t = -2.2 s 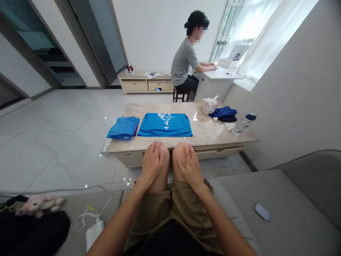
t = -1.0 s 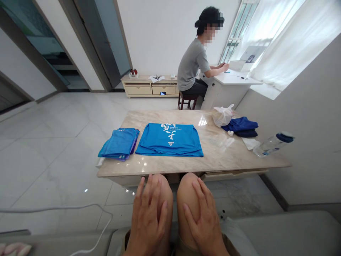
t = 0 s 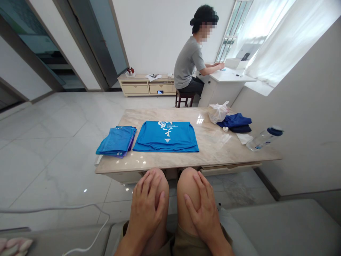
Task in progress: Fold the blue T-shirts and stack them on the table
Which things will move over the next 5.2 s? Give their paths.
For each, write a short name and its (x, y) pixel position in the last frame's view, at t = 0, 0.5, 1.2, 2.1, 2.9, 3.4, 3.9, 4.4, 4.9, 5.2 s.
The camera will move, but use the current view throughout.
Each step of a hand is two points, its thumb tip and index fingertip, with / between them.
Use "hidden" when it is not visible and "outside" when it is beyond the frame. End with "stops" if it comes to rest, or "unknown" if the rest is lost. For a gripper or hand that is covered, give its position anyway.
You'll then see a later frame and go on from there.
left hand: (159, 191)/(162, 174) (159, 191)/(162, 174) (159, 192)/(162, 174) (158, 191)/(161, 174) (158, 190)/(161, 174) (155, 192)/(159, 175) (176, 156)/(174, 161) (196, 149)/(186, 141) (193, 148)/(192, 147) (189, 156)/(191, 154)
right hand: (188, 192)/(195, 174) (188, 193)/(195, 174) (189, 193)/(196, 175) (190, 193)/(196, 174) (190, 183)/(193, 167) (178, 139)/(178, 140) (198, 140)/(198, 141) (209, 140)/(208, 140) (207, 145)/(206, 144) (205, 147)/(204, 147)

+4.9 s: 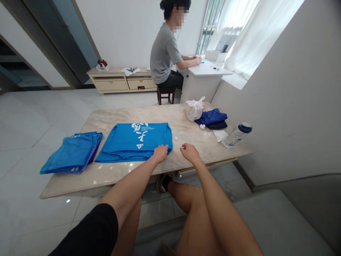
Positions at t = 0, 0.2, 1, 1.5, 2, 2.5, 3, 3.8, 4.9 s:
blue T-shirt with white print: (137, 142) (137, 144) (134, 150) (139, 156) (141, 158) (147, 161) (128, 163) (132, 160) (139, 160)
left hand: (167, 152)/(167, 151) (163, 162)/(165, 159) (162, 165)/(162, 164) (166, 165)/(168, 163) (181, 164)/(174, 164) (180, 164)/(180, 165) (152, 163)/(153, 169) (133, 168)/(136, 170) (125, 164)/(124, 168)
right hand: (181, 148)/(182, 147) (180, 151)/(180, 150) (168, 142)/(170, 149) (173, 142)/(174, 144) unknown

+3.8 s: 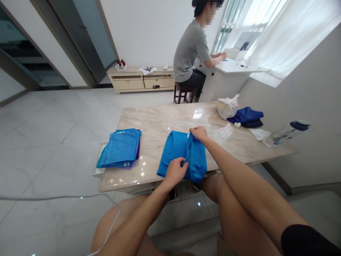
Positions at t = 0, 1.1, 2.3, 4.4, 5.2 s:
blue T-shirt with white print: (182, 154) (184, 155) (180, 157) (179, 157) (178, 134)
left hand: (187, 162)/(189, 164) (172, 158)/(170, 163) (164, 161)/(162, 163) (173, 149)/(167, 153) (163, 124)/(160, 128)
right hand: (190, 131)/(190, 133) (185, 127)/(185, 125) (176, 129)/(176, 130) (189, 150)/(191, 150) (194, 119)/(195, 116)

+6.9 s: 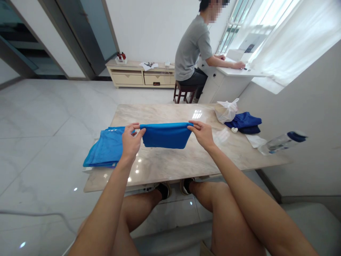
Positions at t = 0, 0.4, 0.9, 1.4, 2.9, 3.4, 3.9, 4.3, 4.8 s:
blue T-shirt with white print: (166, 135) (166, 133) (167, 134) (169, 159) (172, 153) (143, 144) (104, 154) stops
left hand: (145, 128)/(142, 128) (145, 129)/(141, 129) (146, 131)/(137, 130) (149, 150)/(143, 145) (161, 153)/(154, 152) (128, 151)/(118, 155) (108, 208)/(108, 198) (152, 224)/(156, 202) (182, 252)/(176, 219)
right hand: (187, 126)/(188, 122) (188, 124)/(189, 121) (189, 122)/(191, 122) (188, 145)/(189, 141) (183, 146)/(185, 147) (157, 127)/(156, 126) (140, 130)/(136, 126) (195, 183)/(187, 189) outside/(209, 223)

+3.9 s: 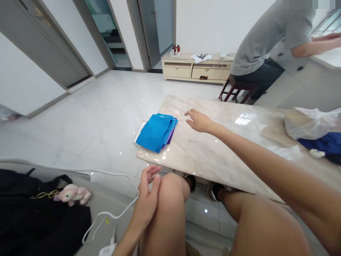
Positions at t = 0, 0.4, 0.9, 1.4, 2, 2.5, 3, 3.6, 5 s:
left hand: (157, 174)/(156, 167) (192, 205)/(198, 189) (221, 246)/(220, 215) (199, 229)/(208, 210) (212, 229)/(222, 207) (209, 228)/(216, 205) (220, 196)/(214, 196) (224, 197)/(206, 190) (209, 191)/(195, 184)
right hand: (188, 120)/(185, 116) (245, 193)/(230, 195) outside/(255, 242) outside (234, 254)/(259, 241) outside (244, 209)/(236, 199) (247, 205)/(241, 204) (264, 214)/(253, 207)

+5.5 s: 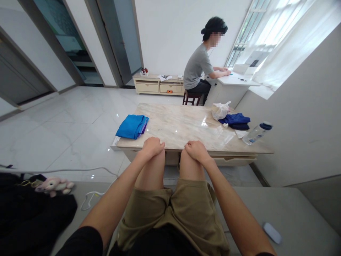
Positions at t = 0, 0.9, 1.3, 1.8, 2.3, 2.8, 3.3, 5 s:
left hand: (163, 142)/(158, 145) (161, 143)/(157, 145) (161, 142)/(157, 145) (161, 142)/(157, 145) (161, 142)/(156, 145) (161, 142)/(157, 145) (161, 142)/(156, 145) (150, 132)/(150, 134)
right hand: (188, 145)/(187, 148) (188, 145)/(187, 148) (189, 145)/(187, 148) (188, 145)/(188, 147) (189, 145)/(188, 147) (189, 145)/(188, 148) (189, 145)/(188, 148) (170, 124)/(170, 126)

